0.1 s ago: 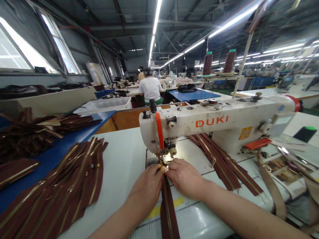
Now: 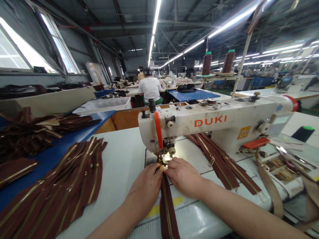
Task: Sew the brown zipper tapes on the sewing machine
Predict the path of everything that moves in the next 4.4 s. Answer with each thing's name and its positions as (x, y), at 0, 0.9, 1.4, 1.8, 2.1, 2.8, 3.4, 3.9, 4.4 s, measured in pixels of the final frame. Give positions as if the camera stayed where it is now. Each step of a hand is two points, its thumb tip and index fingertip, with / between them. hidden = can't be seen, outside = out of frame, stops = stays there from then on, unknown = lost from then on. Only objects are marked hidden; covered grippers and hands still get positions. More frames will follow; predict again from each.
brown zipper tape with gold teeth: (166, 200) (167, 204) (167, 203) (167, 202) (168, 202) (167, 205) (167, 209) (168, 208) (167, 206)
left hand: (158, 176)/(165, 171) (171, 231)/(178, 213) (171, 226)/(182, 212) (172, 228)/(183, 218) (171, 228)/(182, 218) (164, 200)/(171, 202) (164, 201)/(171, 202) (164, 202)/(171, 203) (163, 203)/(172, 196)
right hand: (167, 175)/(166, 176) (176, 200)/(174, 210) (176, 203)/(173, 212) (174, 205)/(170, 209) (175, 212)/(170, 208) (176, 215)/(171, 206) (176, 208)/(173, 206) stops

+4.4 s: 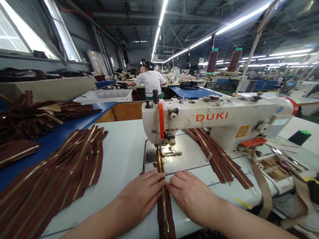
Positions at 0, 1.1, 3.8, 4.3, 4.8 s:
brown zipper tape with gold teeth: (163, 193) (162, 185) hidden hidden hidden
brown zipper tape with gold teeth: hidden hidden hidden (211, 149) (205, 159)
left hand: (159, 190)/(169, 184) (159, 170)/(164, 164) unknown
right hand: (172, 194)/(169, 193) (167, 170)/(167, 171) (165, 180)/(160, 176) (214, 154)/(210, 151) (208, 174)/(203, 179)

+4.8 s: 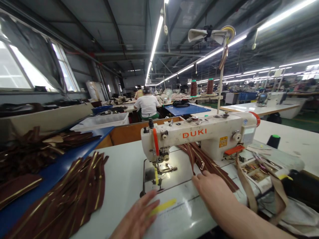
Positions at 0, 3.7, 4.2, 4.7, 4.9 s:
brown zipper tape with gold teeth: (195, 170) (191, 215) (190, 219) (141, 235) (142, 209)
right hand: (199, 183)/(196, 188) (189, 203)/(189, 218) (180, 201)/(178, 209) (140, 226)/outside (144, 213)/(145, 227)

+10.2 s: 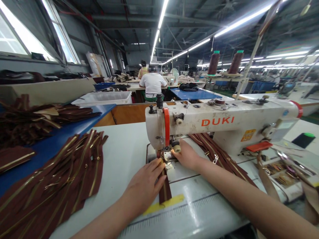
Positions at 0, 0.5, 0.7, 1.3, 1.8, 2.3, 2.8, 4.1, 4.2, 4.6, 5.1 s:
left hand: (163, 175)/(165, 165) (163, 175)/(166, 166) (163, 176)/(166, 166) (162, 207)/(171, 195) (163, 214)/(173, 204) (157, 214)/(171, 202) (164, 206)/(175, 197) (164, 208)/(177, 201) (164, 209)/(177, 202) (164, 211)/(177, 202) (162, 211)/(176, 202)

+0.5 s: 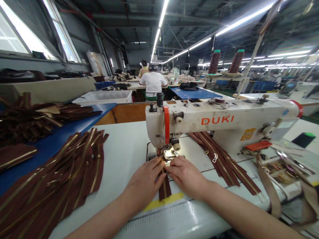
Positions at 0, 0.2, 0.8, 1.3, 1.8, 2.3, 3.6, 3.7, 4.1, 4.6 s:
left hand: (163, 173)/(166, 164) (163, 173)/(166, 164) (162, 204)/(171, 192) (164, 210)/(173, 200) (157, 210)/(171, 199) (165, 203)/(175, 194) (164, 204)/(177, 198) (164, 205)/(177, 198) (164, 207)/(177, 199) (162, 207)/(176, 199)
right hand: (168, 173)/(165, 172) (168, 174)/(165, 174) (176, 194)/(172, 197) (175, 200)/(171, 204) (176, 203)/(171, 201) (180, 200)/(174, 199) (181, 202)/(174, 200) (183, 202)/(174, 202) (171, 175)/(169, 177) (169, 179)/(168, 181)

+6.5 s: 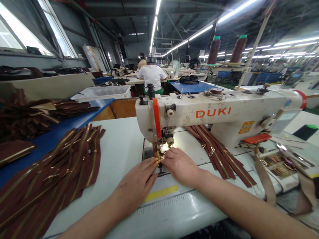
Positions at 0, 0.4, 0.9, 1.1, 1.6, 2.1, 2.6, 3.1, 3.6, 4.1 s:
brown zipper tape with gold teeth: (157, 150) (155, 147) (154, 146) (154, 145) (145, 160) (144, 161) (141, 208) (119, 193) (103, 202) (102, 202)
left hand: (156, 173)/(159, 163) (154, 163)/(158, 156) (154, 159)/(157, 152) (155, 158)/(158, 152) (138, 203)/(146, 186) (142, 172)/(151, 173) (122, 233)/(122, 231) (107, 207)/(121, 186) (146, 175)/(154, 177) (148, 174)/(154, 175)
right hand: (162, 165)/(161, 165) (162, 161)/(163, 162) (164, 161)/(165, 165) (164, 160)/(165, 165) (164, 162)/(163, 168) (168, 177)/(164, 180) (170, 178)/(173, 182) (152, 165)/(148, 168) (159, 162)/(154, 162) (159, 167)/(158, 171)

